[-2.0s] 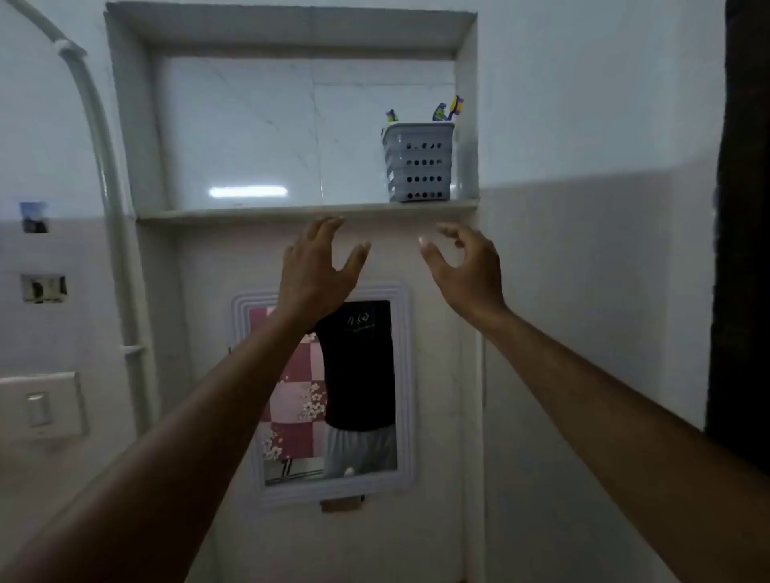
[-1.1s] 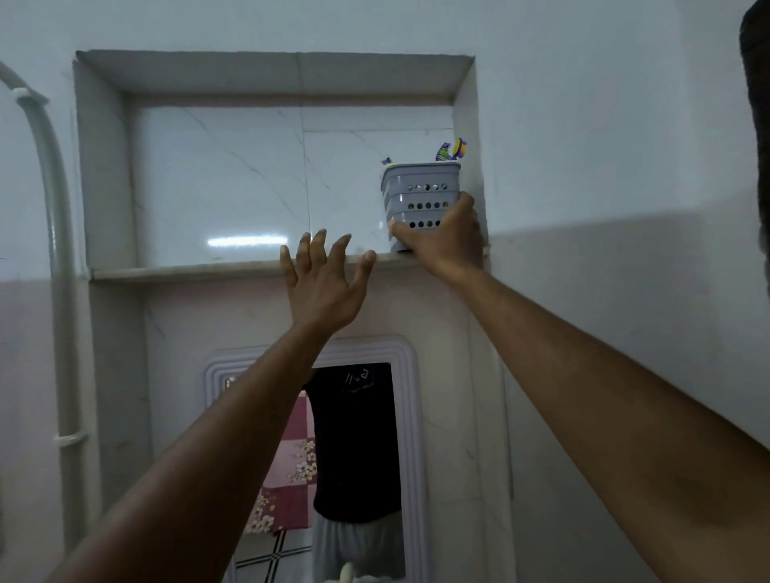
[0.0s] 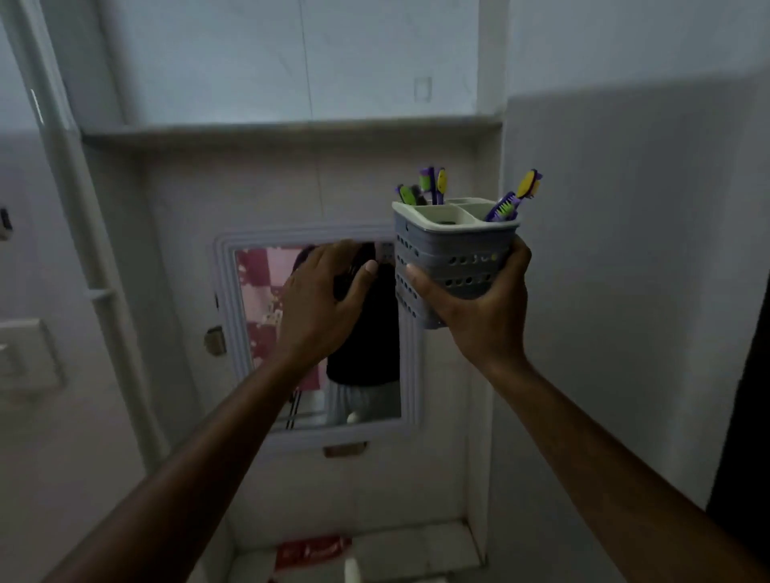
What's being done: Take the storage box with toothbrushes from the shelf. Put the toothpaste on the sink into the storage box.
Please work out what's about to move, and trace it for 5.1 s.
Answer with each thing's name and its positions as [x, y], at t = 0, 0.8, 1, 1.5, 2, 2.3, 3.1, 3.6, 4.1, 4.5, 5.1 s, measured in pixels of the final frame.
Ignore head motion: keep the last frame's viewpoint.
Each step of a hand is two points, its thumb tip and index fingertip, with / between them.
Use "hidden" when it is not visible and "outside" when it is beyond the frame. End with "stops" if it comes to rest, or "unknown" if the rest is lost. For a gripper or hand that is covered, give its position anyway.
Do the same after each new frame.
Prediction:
gray perforated toothbrush storage box: [455, 258] [426, 552] outside outside outside outside outside outside outside outside outside
red and purple toothpaste tube with white cap: hidden outside outside outside outside [364, 547] [430, 565] [430, 561] [423, 561] [440, 562] [428, 567]
orange-red toothpaste tube with red cap: [312, 552] [312, 552] [312, 552] [312, 552] [312, 552] [312, 552] [312, 552] [312, 552] [317, 555] [338, 532] [378, 557]
left hand: [371, 263]/[354, 241] [319, 580]/[313, 577] outside outside [305, 576]/[301, 580] [364, 561]/[370, 520] [387, 523]/[384, 521] [320, 556]/[320, 553] [308, 573]/[313, 545] [343, 530]/[330, 530] [368, 543]/[369, 530]
right hand: [413, 268]/[494, 227] [402, 582]/[457, 523] outside/[446, 561] outside outside outside outside outside outside outside outside

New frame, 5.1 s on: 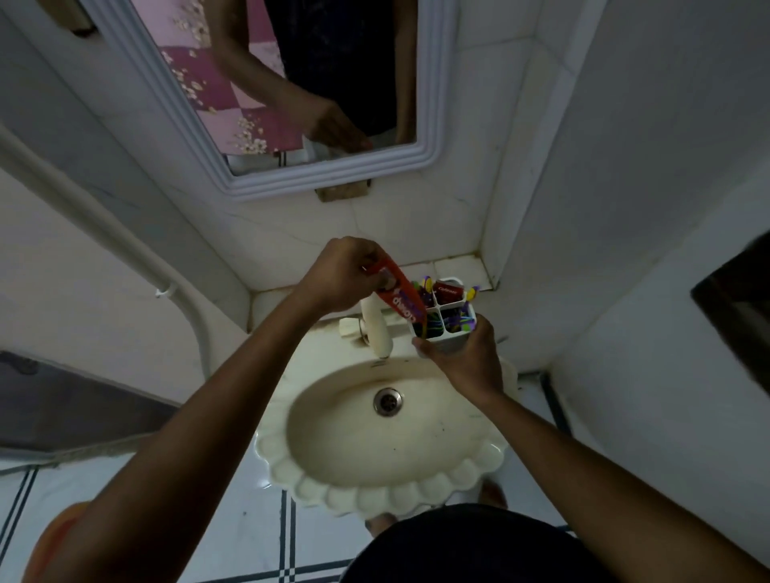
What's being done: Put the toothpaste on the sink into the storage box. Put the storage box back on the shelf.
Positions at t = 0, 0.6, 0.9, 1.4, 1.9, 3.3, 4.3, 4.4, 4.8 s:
gray perforated toothbrush storage box: [443, 314] [445, 314] [445, 313] [445, 309] [464, 217] hidden hidden hidden hidden
red and purple toothpaste tube with white cap: [449, 292] [450, 293] [450, 291] [450, 272] [483, 146] hidden hidden hidden hidden
orange-red toothpaste tube with red cap: [398, 290] [430, 322] [431, 320] [427, 291] [448, 164] hidden hidden hidden hidden
left hand: [387, 278]/[385, 267] [417, 309]/[426, 309] [423, 299]/[428, 292] [378, 281]/[370, 273] [364, 219]/[352, 200] unknown
right hand: [414, 342]/[468, 318] [413, 350]/[473, 317] [415, 346]/[474, 307] [416, 320]/[470, 286] [431, 204]/[501, 161] unknown

